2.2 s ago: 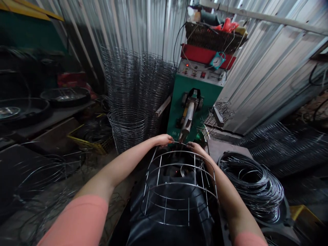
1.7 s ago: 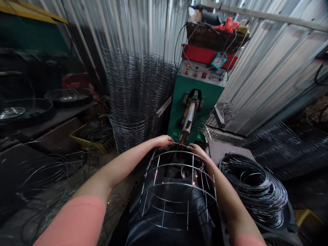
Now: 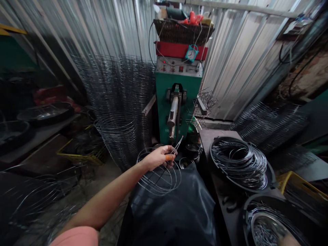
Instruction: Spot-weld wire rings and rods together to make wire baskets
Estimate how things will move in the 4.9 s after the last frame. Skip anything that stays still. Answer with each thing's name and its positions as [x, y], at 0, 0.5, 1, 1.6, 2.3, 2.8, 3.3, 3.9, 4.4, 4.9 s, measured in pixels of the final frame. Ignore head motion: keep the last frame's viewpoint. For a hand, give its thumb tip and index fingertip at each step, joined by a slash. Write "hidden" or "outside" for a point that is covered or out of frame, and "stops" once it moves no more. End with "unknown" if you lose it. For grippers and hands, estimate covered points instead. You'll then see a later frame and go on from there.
round wire basket with handle: [160, 171] [160, 177] [156, 173] [161, 171] [162, 169] [164, 163] [158, 160] [155, 156] [155, 154] [153, 153]
left hand: [178, 158]/[176, 155] [170, 156]/[172, 154] [154, 157]/[152, 148] [163, 159]/[164, 153] [172, 155]/[173, 153] [156, 175]/[154, 168] [154, 165]/[150, 162] [152, 160]/[148, 158] [153, 153]/[149, 153] [152, 152]/[147, 151]

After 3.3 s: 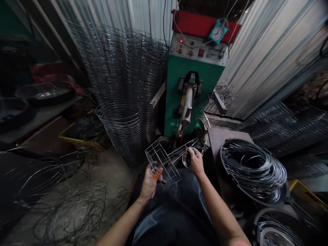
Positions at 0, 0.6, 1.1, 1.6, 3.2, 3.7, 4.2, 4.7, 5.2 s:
round wire basket with handle: [166, 162] [162, 156] [163, 155] [161, 153] [175, 180] [171, 168] [170, 171] [165, 172] [166, 166]
left hand: [162, 169]/[157, 163] [159, 162]/[154, 158] [161, 155]/[156, 153] [160, 153]/[153, 150] [166, 221]/[162, 181] [165, 187]/[156, 161] [161, 177]/[157, 166] [156, 177]/[153, 168] [156, 168]/[154, 161]
right hand: [189, 147]/[187, 152] [183, 142]/[183, 145] [183, 136]/[182, 140] [185, 134]/[186, 137] outside unknown

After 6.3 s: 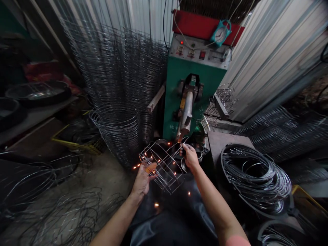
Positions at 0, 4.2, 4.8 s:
round wire basket with handle: [162, 165] [158, 190] [185, 185]
left hand: [155, 165]/[152, 160] [127, 157]/[127, 151] [156, 178]/[153, 168]
right hand: [183, 144]/[182, 147] [201, 179]/[187, 175] [204, 198]/[195, 194]

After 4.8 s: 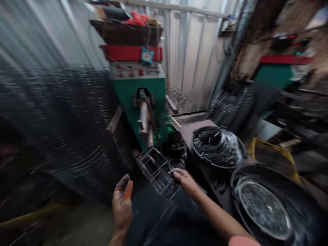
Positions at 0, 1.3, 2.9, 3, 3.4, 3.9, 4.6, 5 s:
black thermos bottle: hidden hidden hidden hidden hidden [182, 176] [160, 184] [156, 174]
black thermos lid with silver top: hidden hidden hidden hidden hidden [191, 162] [161, 166] [156, 164]
left hand: [131, 181]/[128, 175] [188, 182]/[187, 177] [199, 191]/[199, 185] [200, 192]/[199, 185] [273, 244]/[256, 185] [194, 181]/[177, 156] [174, 192]/[164, 162] [167, 183]/[154, 157]
right hand: [174, 175]/[170, 176] [230, 159]/[227, 151] unknown

